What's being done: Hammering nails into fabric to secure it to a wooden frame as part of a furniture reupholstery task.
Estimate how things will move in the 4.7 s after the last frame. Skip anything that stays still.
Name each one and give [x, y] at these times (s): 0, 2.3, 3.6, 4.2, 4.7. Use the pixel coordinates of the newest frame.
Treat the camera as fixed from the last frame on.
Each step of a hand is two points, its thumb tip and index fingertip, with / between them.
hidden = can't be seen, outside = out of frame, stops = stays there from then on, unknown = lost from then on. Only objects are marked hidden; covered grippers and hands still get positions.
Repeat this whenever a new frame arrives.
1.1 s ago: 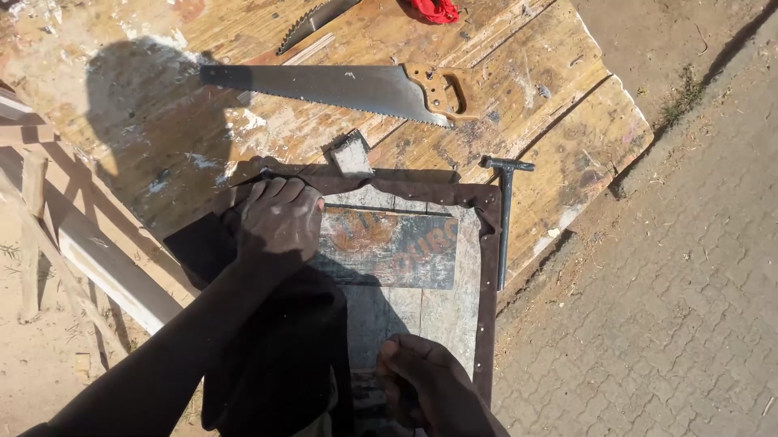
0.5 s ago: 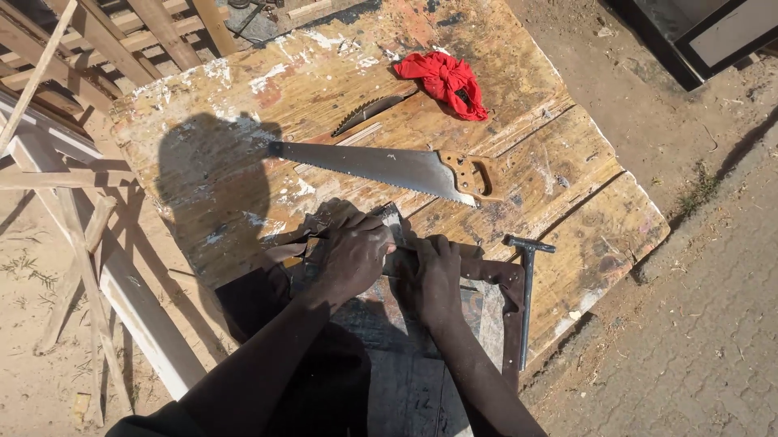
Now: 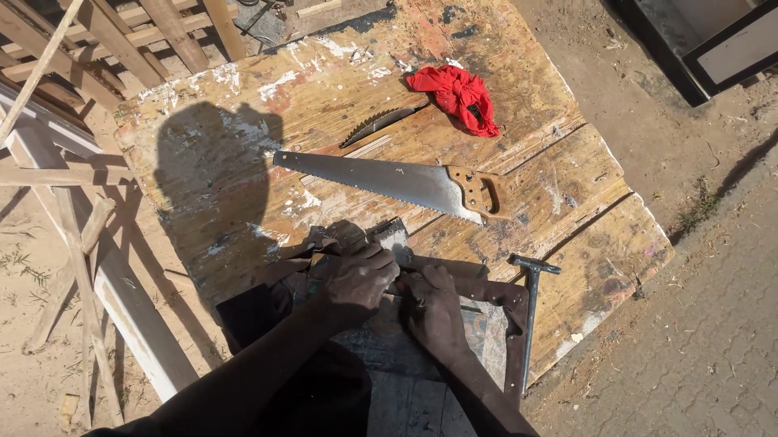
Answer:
metal hammer: [530, 310] [491, 318] [449, 315] [447, 326] [441, 282]
worn wooden seat frame: [407, 370] [409, 384] [411, 382] [386, 366] [401, 361]
dark brown upholstery fabric: [316, 382] [318, 423] [320, 416] [298, 405] [321, 380]
left hand: [398, 273]/[394, 272] [393, 285]/[391, 276] [396, 296]/[394, 278] [353, 274]/[361, 243] [370, 250]/[367, 253]
right hand: [400, 287]/[402, 286] [503, 406]/[479, 381] [455, 365]/[455, 381] [469, 388]/[439, 414] unknown

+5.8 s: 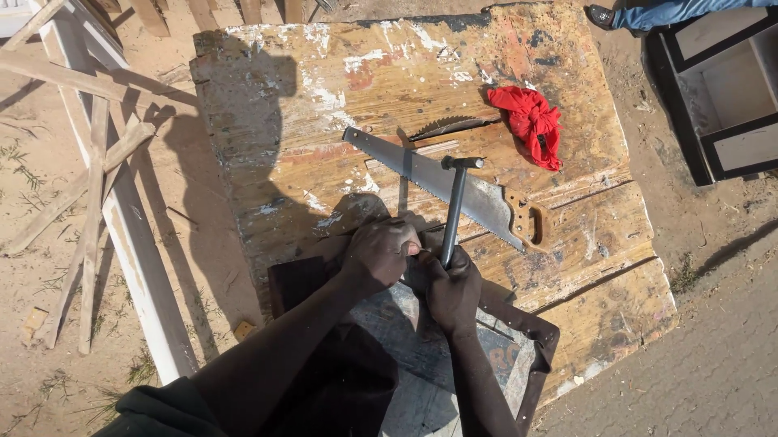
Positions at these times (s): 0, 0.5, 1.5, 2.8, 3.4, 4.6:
metal hammer: [453, 209] [438, 228] [464, 312] [444, 313] [404, 374] hidden
worn wooden seat frame: [413, 370] [426, 376] [412, 388] [419, 389] [414, 370] [430, 361]
dark brown upholstery fabric: [334, 376] [343, 373] [324, 403] [329, 407] [319, 379] [328, 364]
left hand: [422, 238]/[413, 249] [416, 266]/[402, 268] [402, 280]/[396, 274] [404, 282]/[397, 283] [367, 237]/[369, 227] [370, 222]/[372, 227]
right hand: [428, 254]/[429, 260] [421, 271]/[423, 275] [467, 380]/[478, 339] [452, 372]/[449, 390] [400, 431]/[406, 436] [368, 251]/[374, 247]

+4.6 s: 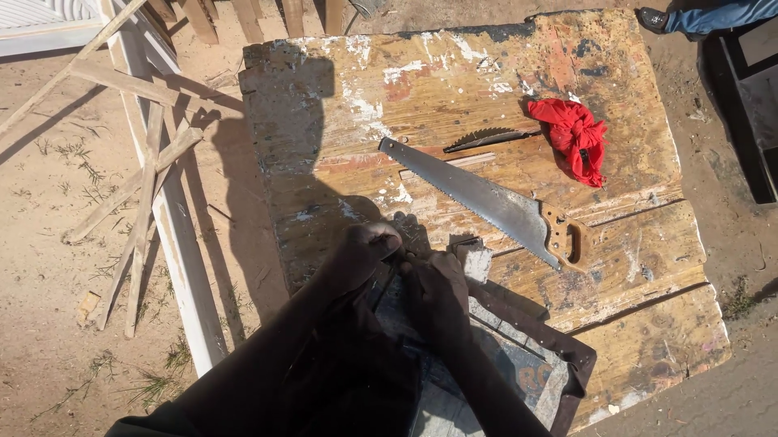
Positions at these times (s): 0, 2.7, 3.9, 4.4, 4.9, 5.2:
metal hammer: hidden [540, 417] [409, 335] [407, 333] [420, 326] [418, 329]
worn wooden seat frame: [456, 382] [440, 401] [420, 401] stops
dark brown upholstery fabric: [353, 376] [347, 405] [331, 416] stops
left hand: [400, 235]/[402, 241] [405, 269]/[376, 247] [392, 269]/[399, 268] [387, 267]/[394, 270] [384, 268]/[391, 271] [383, 272]/[383, 271]
right hand: [398, 266]/[404, 262] outside/[518, 411] [451, 363]/[455, 329] [446, 366]/[449, 330] [458, 368]/[464, 328] [457, 378]/[471, 334]

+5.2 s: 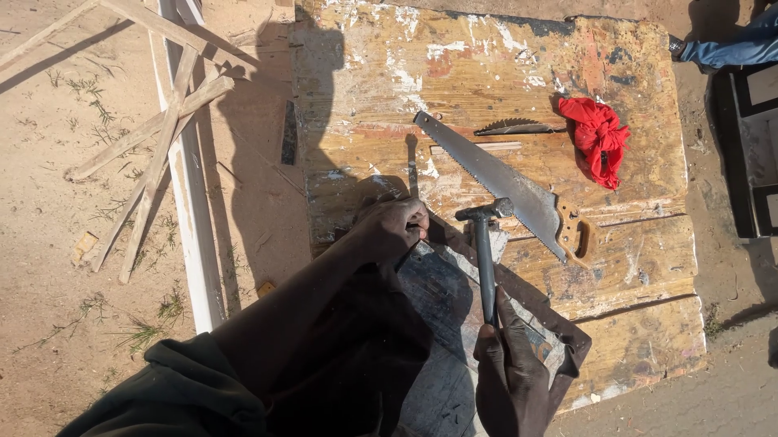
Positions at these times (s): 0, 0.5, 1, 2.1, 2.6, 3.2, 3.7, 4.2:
metal hammer: [485, 261] [518, 267] [458, 274] [606, 367] [591, 336] stops
worn wooden seat frame: [440, 352] [440, 349] [439, 364] [441, 404] outside outside [541, 428] [457, 371]
dark brown upholstery fabric: [359, 358] [354, 351] [355, 361] [361, 381] outside outside outside outside
left hand: [422, 229]/[421, 229] [416, 229]/[420, 229] [415, 230]/[421, 230] [320, 363]/[311, 339] [459, 362]/[456, 304] [491, 421]/[548, 356] outside outside
right hand: [488, 328]/[502, 293] [491, 319]/[472, 347] [473, 330]/[475, 341] [604, 400]/[616, 433] unknown

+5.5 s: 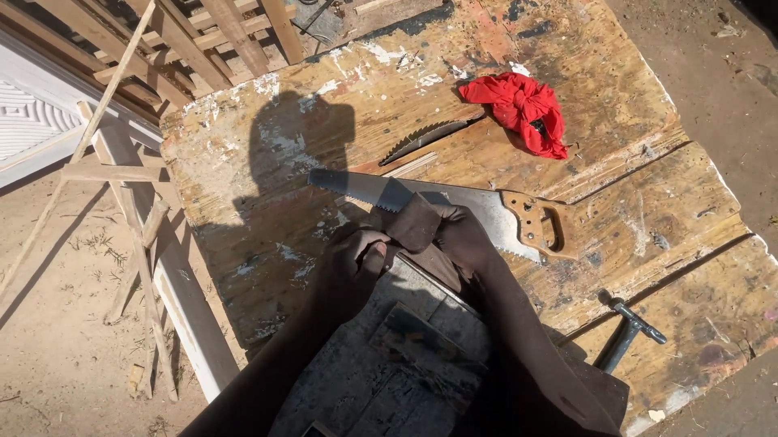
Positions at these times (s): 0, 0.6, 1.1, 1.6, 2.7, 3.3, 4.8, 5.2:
worn wooden seat frame: [401, 370] [411, 332] [406, 316] [424, 323] [418, 294] [424, 297] [406, 307] [412, 292]
dark brown upholstery fabric: [517, 370] [523, 328] [508, 312] [537, 325] [422, 244] [461, 293] [414, 212] [413, 215]
left hand: [382, 239]/[390, 234] [399, 231]/[408, 222] [383, 227]/[386, 232] [393, 220]/[391, 228] [421, 272]/[421, 266] [350, 295]/[350, 310] [381, 211]/[372, 220] [387, 213]/[374, 228]
right hand: [410, 226]/[407, 228] [417, 202]/[404, 210] [424, 201]/[409, 215] [431, 210]/[428, 221] [416, 233]/[402, 223] [349, 250]/[348, 278] [416, 225]/[408, 222] [410, 218]/[397, 216]

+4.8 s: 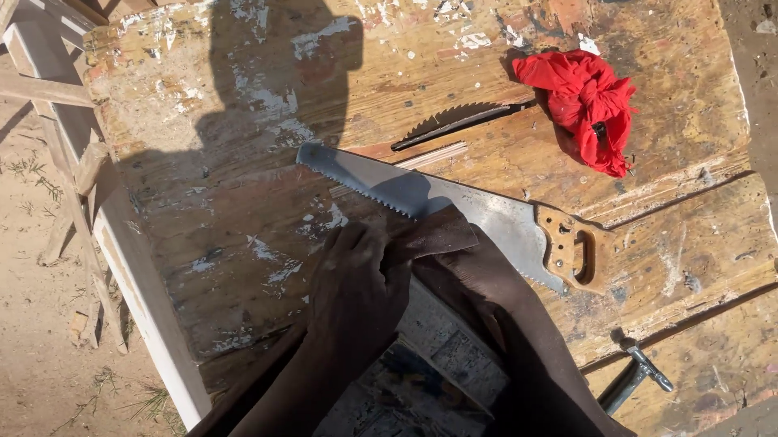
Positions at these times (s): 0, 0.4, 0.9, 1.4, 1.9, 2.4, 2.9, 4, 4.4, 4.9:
metal hammer: [627, 381] [627, 381] [627, 381] [627, 381] [627, 381] [627, 381] [627, 381] [641, 403] outside hidden
worn wooden seat frame: [419, 382] [433, 371] [443, 345] [426, 335] [379, 382] outside outside outside outside outside
dark brown upholstery fabric: [444, 249] [444, 259] [440, 270] [436, 269] [396, 293] outside outside outside outside outside
left hand: [404, 253]/[388, 259] [415, 261]/[393, 279] [420, 297]/[428, 276] [406, 300]/[424, 286] [396, 324]/[382, 340] [308, 316]/[326, 326] [368, 314]/[359, 323] [362, 337]/[334, 288] [357, 365]/[328, 302] [367, 343]/[339, 283]
right hand: [439, 259]/[428, 251] [434, 252]/[417, 245] [438, 252]/[423, 240] [435, 237]/[419, 242] [400, 278]/[384, 276] [350, 324]/[348, 304] [355, 362]/[350, 321] outside outside unknown

